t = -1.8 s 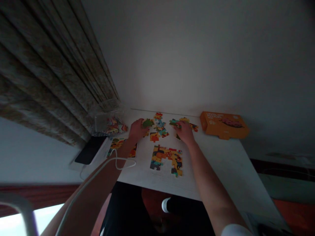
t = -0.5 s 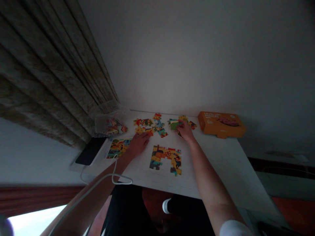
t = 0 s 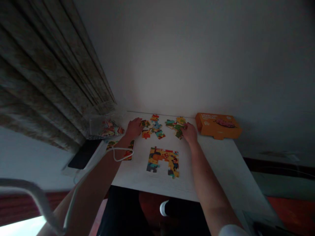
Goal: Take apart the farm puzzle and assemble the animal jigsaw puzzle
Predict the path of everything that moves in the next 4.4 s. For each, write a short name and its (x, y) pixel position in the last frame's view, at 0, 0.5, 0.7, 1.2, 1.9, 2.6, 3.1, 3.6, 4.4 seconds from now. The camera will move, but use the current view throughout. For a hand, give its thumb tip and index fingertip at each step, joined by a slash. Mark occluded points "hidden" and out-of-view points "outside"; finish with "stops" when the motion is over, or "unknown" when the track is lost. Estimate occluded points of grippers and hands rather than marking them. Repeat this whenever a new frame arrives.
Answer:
dark green and brown puzzle piece: (145, 123) (149, 123) (158, 131) (165, 134) (181, 129) (168, 131) stops
teal and green edge puzzle piece: (170, 123) (170, 123) (170, 123) (170, 123) (170, 123) (170, 123) (170, 123) (169, 122) (171, 157)
left hand: (142, 126)/(142, 120) (148, 129)/(149, 120) (156, 136)/(161, 127) (160, 144)/(165, 135) (158, 152)/(161, 146) (157, 128)/(155, 123) (153, 170)/(158, 156) (154, 167)/(158, 156) (151, 161)/(156, 154)
right hand: (181, 128)/(183, 126) (175, 124)/(176, 123) (169, 128)/(168, 125) (166, 133)/(164, 128) (182, 124)/(182, 123) (169, 131)/(168, 128) (173, 126)/(172, 124) (169, 126)/(168, 121) (172, 159)/(169, 149)

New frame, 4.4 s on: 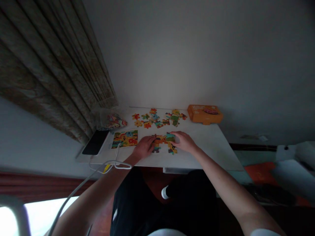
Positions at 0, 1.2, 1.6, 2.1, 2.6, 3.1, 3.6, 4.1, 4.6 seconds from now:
green puzzle piece: (175, 119) (175, 119) (175, 119) (175, 119) (175, 119) (175, 119) (175, 119) (168, 120) (168, 120)
teal and green edge puzzle piece: (170, 138) (163, 154) (164, 148) (165, 150) stops
left hand: (154, 144)/(157, 139) (156, 153)/(160, 147) (160, 151)/(164, 144) (162, 155)/(165, 150) (162, 156)/(165, 150) (162, 156)/(165, 150) (161, 153)/(161, 144) (159, 150)/(159, 142) (166, 128)/(170, 125)
right hand: (171, 142)/(168, 134) (169, 149)/(166, 144) (171, 140)/(167, 137) (170, 141)/(167, 138) (170, 141)/(167, 138) (170, 141)/(166, 139) (175, 136)/(173, 135) (172, 123)/(170, 120) (177, 121)/(176, 118)

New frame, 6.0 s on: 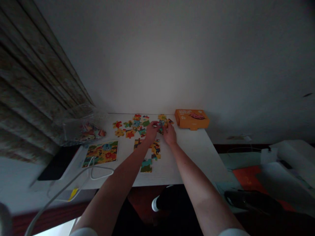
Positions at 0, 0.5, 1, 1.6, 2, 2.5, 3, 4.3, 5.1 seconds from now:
orange and blue puzzle piece: (161, 127) (170, 124) (171, 125) (149, 150) (148, 151) stops
left hand: (159, 126)/(159, 123) (140, 161)/(143, 156) (140, 164)/(144, 157) (141, 165)/(144, 158) (141, 170)/(144, 165) (142, 165)/(144, 156) (147, 159)/(152, 154) (145, 171)/(147, 162) (144, 171)/(149, 165)
right hand: (163, 126)/(164, 124) (171, 124)/(171, 124) (169, 125)/(170, 124) (148, 150)/(148, 145) (149, 151)/(149, 146) (157, 150)/(154, 146) (157, 151)/(153, 146) stops

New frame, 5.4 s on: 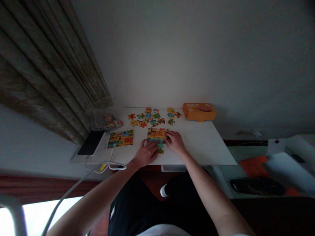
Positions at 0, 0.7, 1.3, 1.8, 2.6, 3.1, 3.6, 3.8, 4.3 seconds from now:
green and yellow corner puzzle piece: (141, 116) (141, 116) (141, 116) (141, 116) (138, 111) (170, 122) (166, 147) (165, 148) (165, 149)
right hand: (165, 138)/(163, 134) (165, 138)/(163, 135) (157, 123)/(156, 121) (143, 120)/(139, 116) (139, 111)/(139, 111) (166, 124)/(168, 121) (166, 148)/(167, 145) (167, 147)/(167, 144) (161, 158)/(158, 149)

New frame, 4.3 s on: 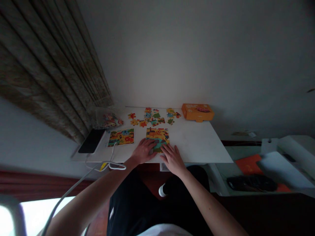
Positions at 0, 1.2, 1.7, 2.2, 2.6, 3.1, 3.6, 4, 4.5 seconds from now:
green and yellow corner puzzle piece: (165, 147) (172, 147) stops
teal and red corner puzzle piece: (155, 123) (155, 123) (155, 123) (155, 123) (153, 121) (155, 136) (156, 144) stops
left hand: (156, 152)/(158, 144) (153, 145)/(156, 138) (155, 125)/(153, 120) (153, 125)/(155, 119) (152, 126)/(153, 118) (152, 140)/(156, 132) (152, 150)/(157, 143) (154, 150)/(158, 146) (155, 152)/(158, 147)
right hand: (161, 156)/(158, 148) (167, 145)/(166, 135) stops

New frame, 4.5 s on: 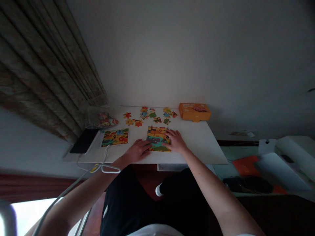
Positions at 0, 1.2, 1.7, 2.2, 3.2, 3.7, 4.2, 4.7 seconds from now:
white and light blue puzzle piece: (152, 109) (152, 109) (152, 109) (152, 109) (150, 110) (154, 111) (150, 126) (149, 129)
partly assembled animal jigsaw: (158, 138) (149, 145) stops
left hand: (149, 152)/(152, 148) (141, 158)/(143, 155) (143, 146)/(144, 140) (143, 146)/(144, 139) (143, 146)/(144, 139) (142, 146)/(144, 140) (144, 148)/(147, 142) (144, 148)/(148, 143)
right hand: (162, 143)/(163, 134) (153, 151)/(154, 141) (155, 146)/(154, 141) (159, 126)/(160, 122) (150, 114)/(149, 110) (153, 114)/(153, 113) (152, 125)/(153, 123) (152, 127)/(152, 125)

